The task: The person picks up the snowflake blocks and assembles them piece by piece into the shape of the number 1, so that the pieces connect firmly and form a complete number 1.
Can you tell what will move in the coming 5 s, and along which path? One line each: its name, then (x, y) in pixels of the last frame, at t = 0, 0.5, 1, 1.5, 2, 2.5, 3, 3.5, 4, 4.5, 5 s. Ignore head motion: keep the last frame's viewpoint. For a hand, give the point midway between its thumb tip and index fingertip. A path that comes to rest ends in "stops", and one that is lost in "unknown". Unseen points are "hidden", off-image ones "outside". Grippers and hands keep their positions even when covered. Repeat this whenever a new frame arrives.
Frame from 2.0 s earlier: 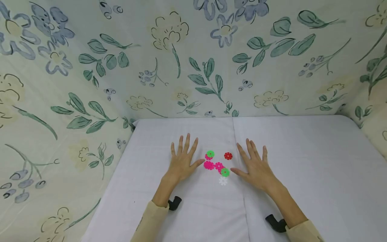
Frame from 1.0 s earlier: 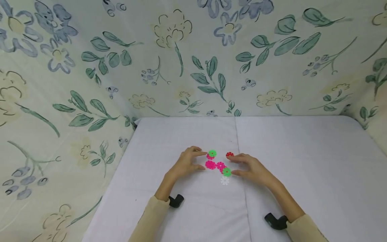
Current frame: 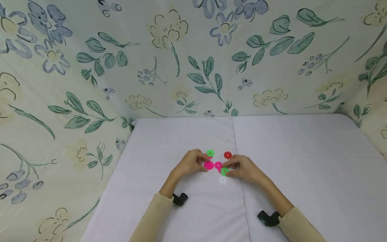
pink snowflake block: (207, 165) (207, 165) (207, 165) (209, 160) (210, 156) (210, 156) (210, 156) (208, 158) (203, 157) stops
green snowflake block: (224, 171) (225, 171) (227, 166) (223, 160) (218, 156) (217, 155) (216, 154) (215, 157) (209, 156) stops
left hand: (212, 166) (211, 167) (211, 167) (213, 161) (213, 157) (214, 156) (214, 154) (217, 157) (213, 157) stops
right hand: (228, 172) (230, 173) (230, 167) (227, 160) (223, 155) (222, 154) (222, 153) (222, 156) (235, 153) (232, 154) (230, 159)

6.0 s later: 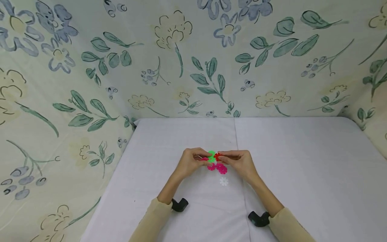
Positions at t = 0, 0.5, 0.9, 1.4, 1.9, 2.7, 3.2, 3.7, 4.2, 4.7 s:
pink snowflake block: (205, 159) (205, 158) (205, 155) (203, 158) (198, 157) (194, 156) (195, 157) stops
green snowflake block: (212, 159) (211, 158) (212, 155) (210, 157) (205, 156) stops
red snowflake block: (217, 157) (216, 156) (218, 153) (216, 156) (212, 156) stops
pink snowflake block: (223, 170) (223, 170) (223, 170) (223, 170) (223, 170) (222, 171) (222, 171) (223, 171) (223, 170) (222, 156)
right hand: (223, 156) (222, 157) (224, 154) (223, 154) (226, 154) (226, 170) (225, 171) (226, 171) (227, 171) (226, 155)

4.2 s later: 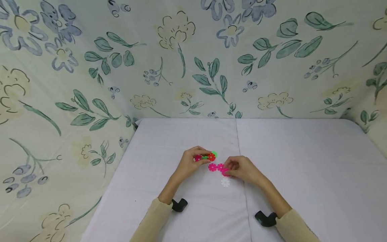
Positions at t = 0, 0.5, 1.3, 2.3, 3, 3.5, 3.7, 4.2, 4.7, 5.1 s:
green snowflake block: (205, 157) (206, 157) (207, 157) (207, 157) (207, 158) (205, 159) (203, 158) (197, 158) stops
red snowflake block: (212, 157) (213, 157) (214, 157) (214, 157) (213, 158) (211, 159) (209, 158) (203, 158) stops
pink snowflake block: (225, 171) (224, 157) (221, 157) (220, 156) (220, 158) (218, 160) (216, 159) (210, 159) stops
right hand: (228, 172) (228, 156) (226, 157) (225, 157) (226, 156) (224, 158) (225, 157) (231, 158) (227, 162) (226, 165)

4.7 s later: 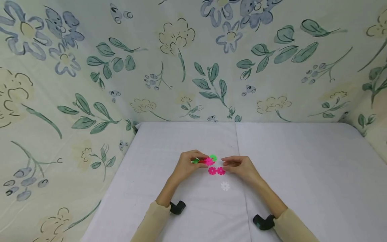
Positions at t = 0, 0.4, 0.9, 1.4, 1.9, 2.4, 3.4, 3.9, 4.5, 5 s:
pink snowflake block: (221, 171) (221, 171) (221, 170) (222, 170) (222, 164) (220, 161) stops

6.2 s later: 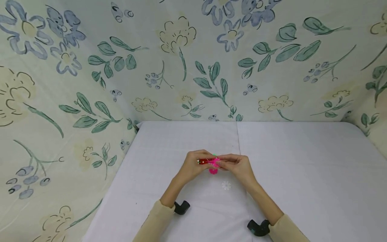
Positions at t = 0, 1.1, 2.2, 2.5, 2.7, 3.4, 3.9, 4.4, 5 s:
white snowflake block: (226, 185) (226, 185) (227, 186) (227, 185) (227, 183) (226, 165) (222, 160) (221, 159) (219, 161)
right hand: (222, 161) (230, 181) (227, 187) (228, 187) (228, 187) (228, 165) (226, 160) stops

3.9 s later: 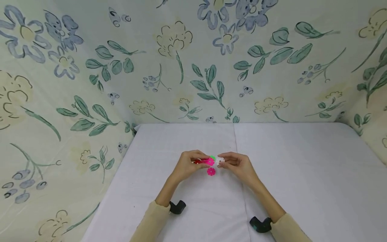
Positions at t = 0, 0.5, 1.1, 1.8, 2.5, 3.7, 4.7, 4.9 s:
pink snowflake block: (204, 161) (204, 161) (204, 161) (204, 162) (203, 163) (198, 161) (191, 161) (190, 161)
pink snowflake block: (210, 162) (210, 162) (210, 162) (210, 162) (209, 164) (204, 162) (197, 161) (197, 162)
white snowflake block: (220, 161) (218, 160) (216, 161) (215, 162) (214, 162) (209, 162) (203, 161) (203, 161)
left hand: (213, 162) (213, 162) (213, 162) (213, 163) (212, 165) (212, 162) (205, 161) (205, 161)
right hand: (223, 161) (222, 160) (221, 160) (220, 162) (220, 161) (215, 160) (218, 167) (216, 169)

